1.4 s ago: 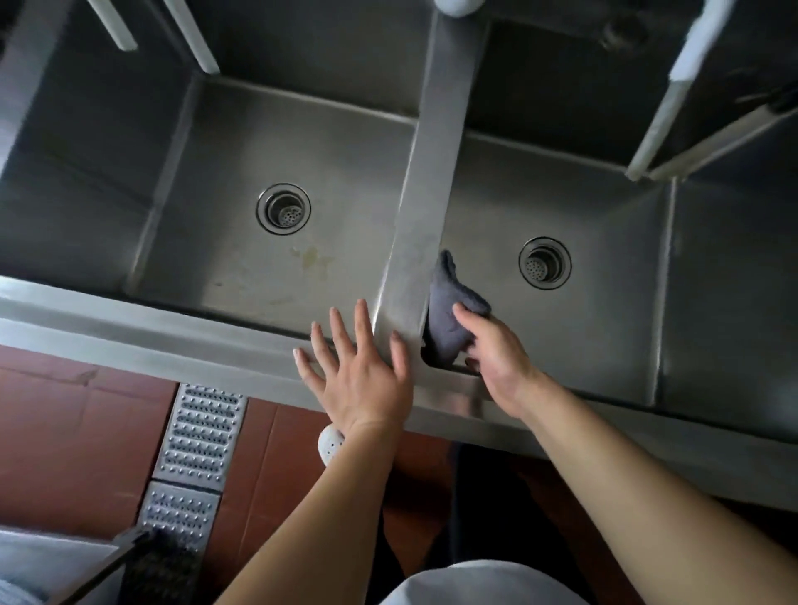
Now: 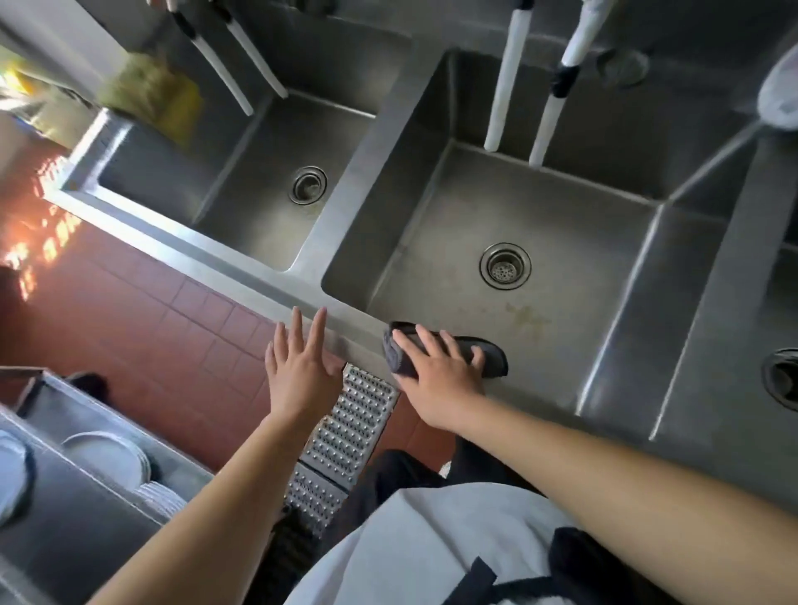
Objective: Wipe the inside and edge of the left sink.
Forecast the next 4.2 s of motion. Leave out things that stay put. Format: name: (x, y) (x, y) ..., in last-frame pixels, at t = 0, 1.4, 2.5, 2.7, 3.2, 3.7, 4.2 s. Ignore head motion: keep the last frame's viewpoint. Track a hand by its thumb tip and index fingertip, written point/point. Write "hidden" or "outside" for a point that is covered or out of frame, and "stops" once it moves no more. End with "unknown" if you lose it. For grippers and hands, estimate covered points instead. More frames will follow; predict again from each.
dark gray cleaning cloth: (446, 354) (498, 268) (450, 206) (442, 238) (449, 206) (406, 300) (443, 301)
left hand: (330, 362)/(317, 305) (386, 206)/(378, 156) (378, 201)/(379, 159) (378, 202)/(379, 159) (377, 201)/(379, 159) (377, 222)/(393, 190) (419, 316)/(444, 294)
right hand: (391, 366)/(393, 327) (517, 237)/(509, 250) (422, 232)/(424, 206) (432, 265)/(422, 242) (424, 226)/(429, 203) (415, 329)/(395, 325) (471, 322)/(472, 301)

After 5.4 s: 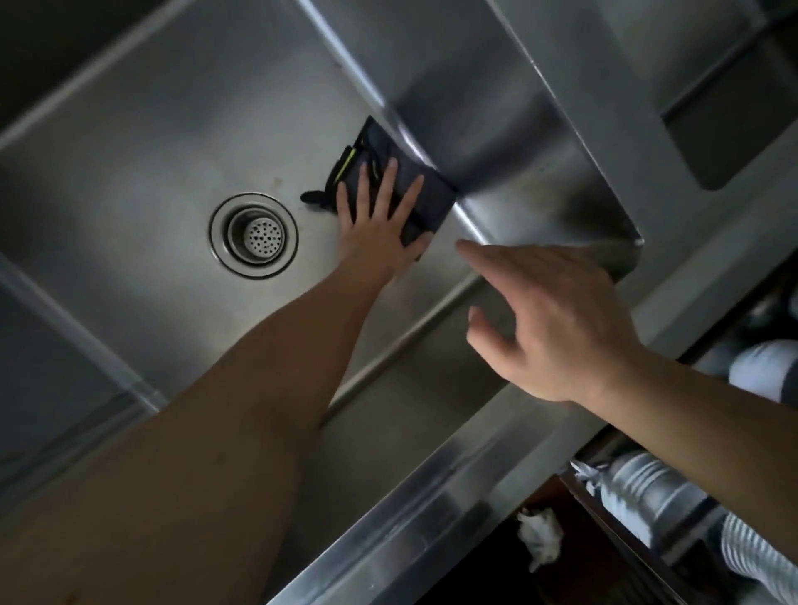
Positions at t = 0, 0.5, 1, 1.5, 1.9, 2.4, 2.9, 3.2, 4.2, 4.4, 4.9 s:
dark gray cleaning cloth: (389, 183) (345, 310) (440, 234) (371, 141) (326, 83) outside (217, 34) (180, 89) (205, 351) (188, 364) (260, 406)
left hand: (430, 232)/(413, 179) (368, 363)/(377, 313) (455, 288)/(464, 247) (376, 192)/(397, 149) (345, 139)/(356, 79) (313, 44)/outside (274, 49)/(224, 1) (237, 92)/(179, 56) (263, 366)/(217, 323) (255, 366)/(198, 335) (239, 381)/(238, 349)
right hand: (472, 307)/(466, 249) (552, 175)/(535, 101) outside outside outside outside outside outside (391, 426)/(392, 367) (395, 422)/(406, 363) (404, 407)/(413, 360)

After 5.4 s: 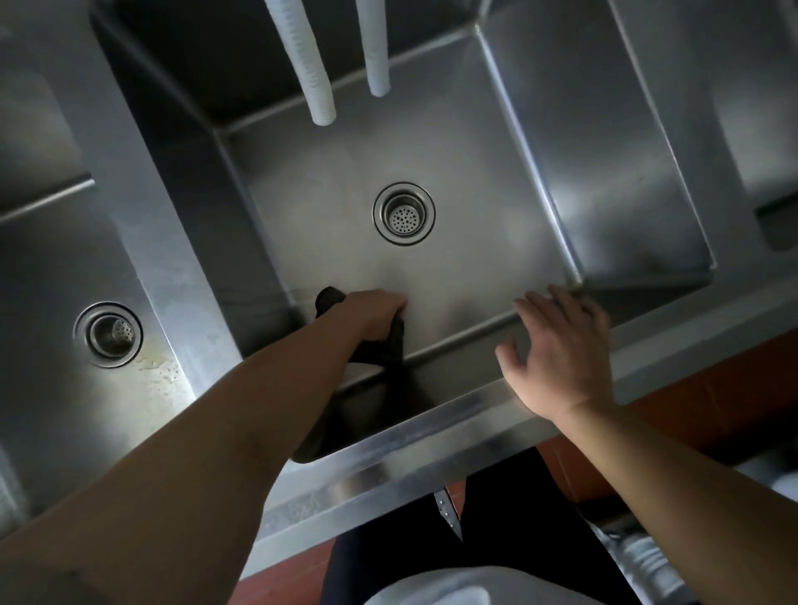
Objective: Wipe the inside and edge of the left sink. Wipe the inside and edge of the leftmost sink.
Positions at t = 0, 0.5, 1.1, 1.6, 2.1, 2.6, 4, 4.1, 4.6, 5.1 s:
dark gray cleaning cloth: (369, 332) (457, 329) outside outside outside (610, 565) (338, 462) (337, 459) (181, 567) outside
left hand: (382, 326)/(395, 315) (433, 343)/(450, 307) outside/(787, 254) (767, 380)/(761, 354) outside outside/(534, 599) outside outside outside outside
right hand: (511, 338)/(522, 311) (523, 353)/(534, 260) unknown

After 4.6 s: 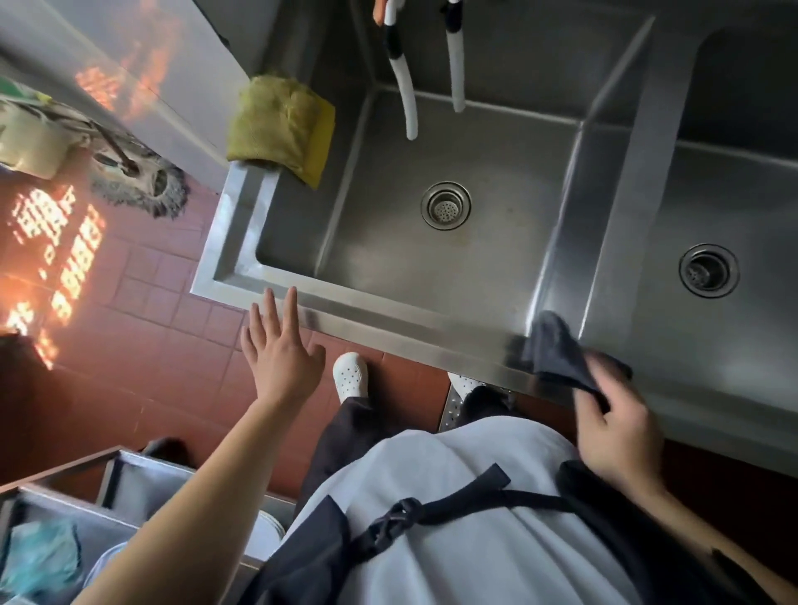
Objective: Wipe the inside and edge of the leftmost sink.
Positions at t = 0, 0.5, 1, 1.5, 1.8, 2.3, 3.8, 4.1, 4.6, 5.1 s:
dark gray cleaning cloth: (567, 359) (271, 308) (195, 266) (189, 256) (205, 282) (474, 203) (535, 116) (556, 123) (537, 188) (504, 262)
left hand: (312, 346)/(287, 290) (211, 340)/(196, 285) (198, 343)/(202, 286) (172, 306)/(195, 289) (192, 259)/(215, 237) (451, 208)/(451, 188) (551, 153)/(545, 123) (573, 164)/(572, 140) (536, 237)/(553, 215) (463, 258)/(474, 234)
right hand: (580, 391)/(580, 354) (307, 323)/(296, 294) (251, 266)/(237, 246) (254, 261)/(236, 237) (281, 279)/(255, 261) (475, 219)/(479, 199) (608, 133)/(642, 87) (605, 131)/(638, 91) (602, 139)/(635, 95) (517, 240)/(528, 211)

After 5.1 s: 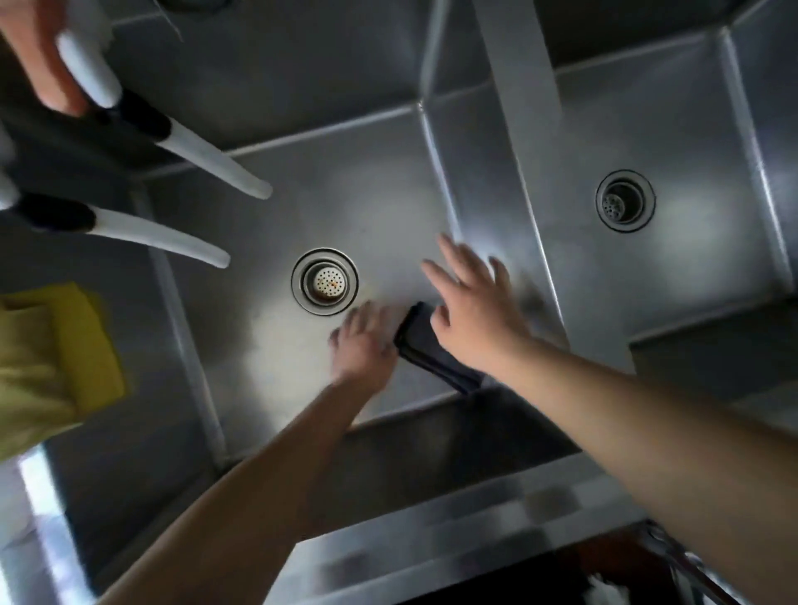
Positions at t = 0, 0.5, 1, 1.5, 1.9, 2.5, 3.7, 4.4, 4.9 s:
dark gray cleaning cloth: (439, 349) (436, 321) (375, 216) (376, 356) (412, 291) (447, 363) (243, 397) (192, 294) (150, 219)
left hand: (383, 344)/(377, 304) (318, 361)/(274, 339) (316, 360)/(274, 338) (309, 366)/(275, 338) (302, 377)/(274, 339) (214, 551)/(190, 502) (136, 571)/(54, 554) (60, 392)/outside (88, 397)/outside
right hand: (438, 314)/(429, 267) (393, 342)/(422, 309) (374, 257)/(361, 223) (397, 353)/(361, 346) (424, 315)/(420, 275) (475, 386)/(458, 368) (229, 438)/(239, 405) (220, 338)/(192, 309) (179, 257)/(149, 222)

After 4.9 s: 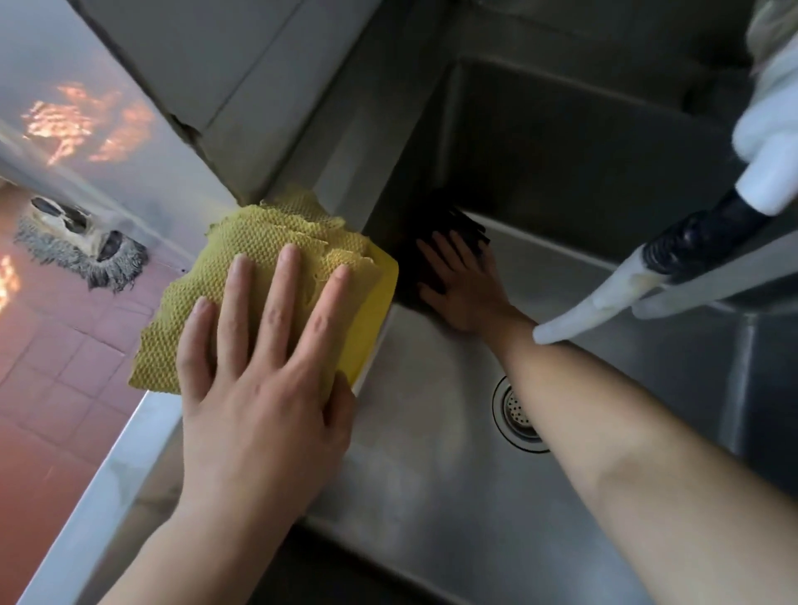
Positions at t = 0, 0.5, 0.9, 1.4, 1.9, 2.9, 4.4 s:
dark gray cleaning cloth: (443, 243) (556, 275) (659, 324) (503, 547) (637, 440) outside outside
left hand: (338, 385)/(333, 273) (453, 470)/(478, 375) (404, 498)/(417, 415) (403, 507)/(409, 444) (400, 506)/(396, 441) outside outside
right hand: (421, 285)/(422, 241) (528, 302)/(543, 257) (625, 337)/(650, 307) outside/(490, 553) (595, 454)/(624, 418) outside outside

